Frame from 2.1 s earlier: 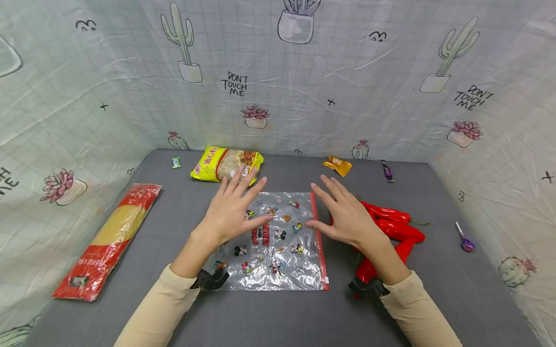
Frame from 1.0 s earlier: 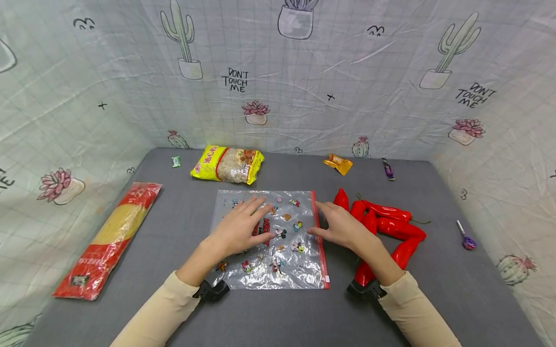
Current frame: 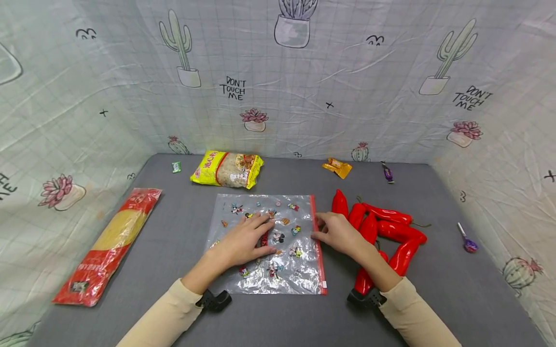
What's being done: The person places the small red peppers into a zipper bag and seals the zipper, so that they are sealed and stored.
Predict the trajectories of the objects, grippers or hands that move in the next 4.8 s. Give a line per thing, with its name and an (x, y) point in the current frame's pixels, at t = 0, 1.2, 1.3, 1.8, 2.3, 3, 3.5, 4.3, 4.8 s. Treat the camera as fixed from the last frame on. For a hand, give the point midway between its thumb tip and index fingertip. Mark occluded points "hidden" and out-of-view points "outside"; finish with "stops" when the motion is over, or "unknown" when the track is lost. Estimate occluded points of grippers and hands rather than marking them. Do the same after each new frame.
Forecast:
clear cartoon-print zipper bag: (264, 244) (260, 241) (260, 241) (260, 240) (259, 238) (259, 237) (262, 233) (261, 231) (261, 229)
left hand: (273, 235) (269, 234) (269, 234) (266, 234) (264, 228) (262, 225) (261, 220) (254, 213) (253, 213)

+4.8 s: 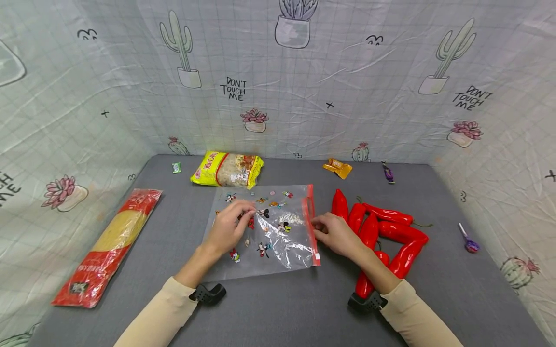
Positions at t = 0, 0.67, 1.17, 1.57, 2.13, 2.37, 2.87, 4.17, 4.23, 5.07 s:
slender red pepper: (389, 215) (389, 215) (389, 215) (389, 215) (389, 215) (387, 215) (390, 213) (343, 209) (338, 210) (305, 217)
right hand: (309, 228) (328, 210) (373, 203) (399, 211) (407, 218) (405, 217) (407, 215) (359, 210) (354, 211) (315, 218)

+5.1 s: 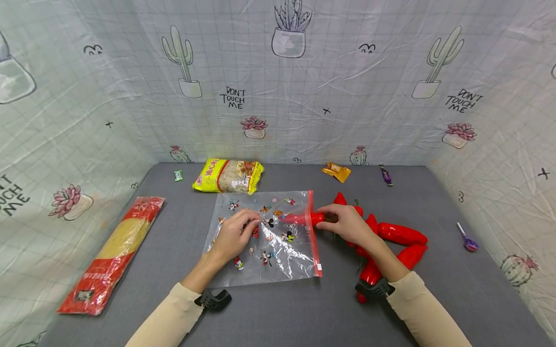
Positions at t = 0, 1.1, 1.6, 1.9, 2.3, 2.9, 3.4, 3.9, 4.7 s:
slender red pepper: (305, 220) (289, 225) stops
tapered red pepper: (340, 200) (340, 200) (340, 200) (340, 200) (337, 210) (332, 208) (329, 204) (331, 203) (344, 223)
right hand: (315, 220) (310, 220) (329, 215) (336, 215) (335, 218) (331, 218) (333, 214) (338, 208) (360, 224)

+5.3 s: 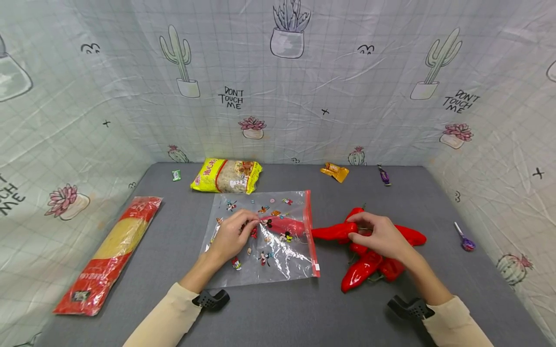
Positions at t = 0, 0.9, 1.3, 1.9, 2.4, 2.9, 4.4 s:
tapered red pepper: (334, 231) (305, 220) (295, 220) (289, 218) (284, 216) stops
right hand: (348, 230) (319, 220) (308, 220) (305, 219) (313, 216) (336, 207) (353, 216)

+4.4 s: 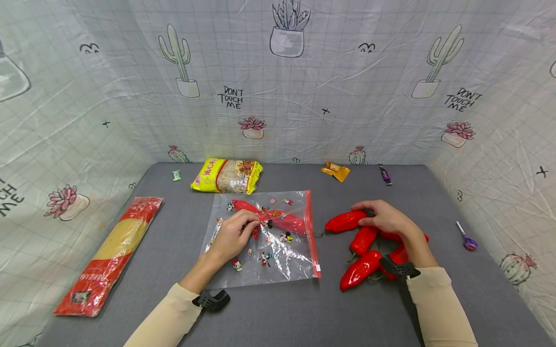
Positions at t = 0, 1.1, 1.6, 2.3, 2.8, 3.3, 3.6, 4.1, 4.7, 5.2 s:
plump red pepper: (345, 222) (328, 230) (312, 237) (294, 224) (285, 226) stops
right hand: (354, 216) (337, 227) (326, 233) (310, 226) (305, 227) (311, 222) (324, 221) (348, 224) (378, 226) (384, 228)

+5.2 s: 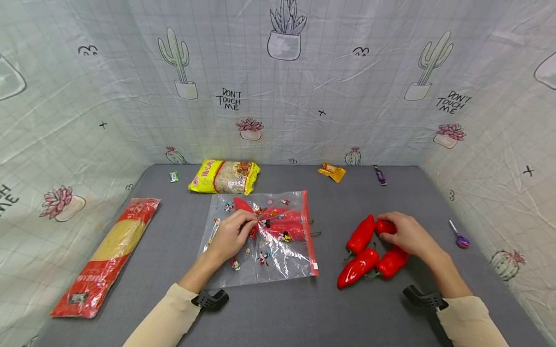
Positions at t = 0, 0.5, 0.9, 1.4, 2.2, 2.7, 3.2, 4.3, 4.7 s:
long curved red pepper: (388, 228) (392, 230) (372, 229) (340, 225) (333, 224) (311, 230) (293, 232) (283, 234) (283, 234)
right hand: (380, 226) (376, 210) (365, 205) (350, 214) (343, 220) (322, 226) (307, 230) (302, 229) (320, 230)

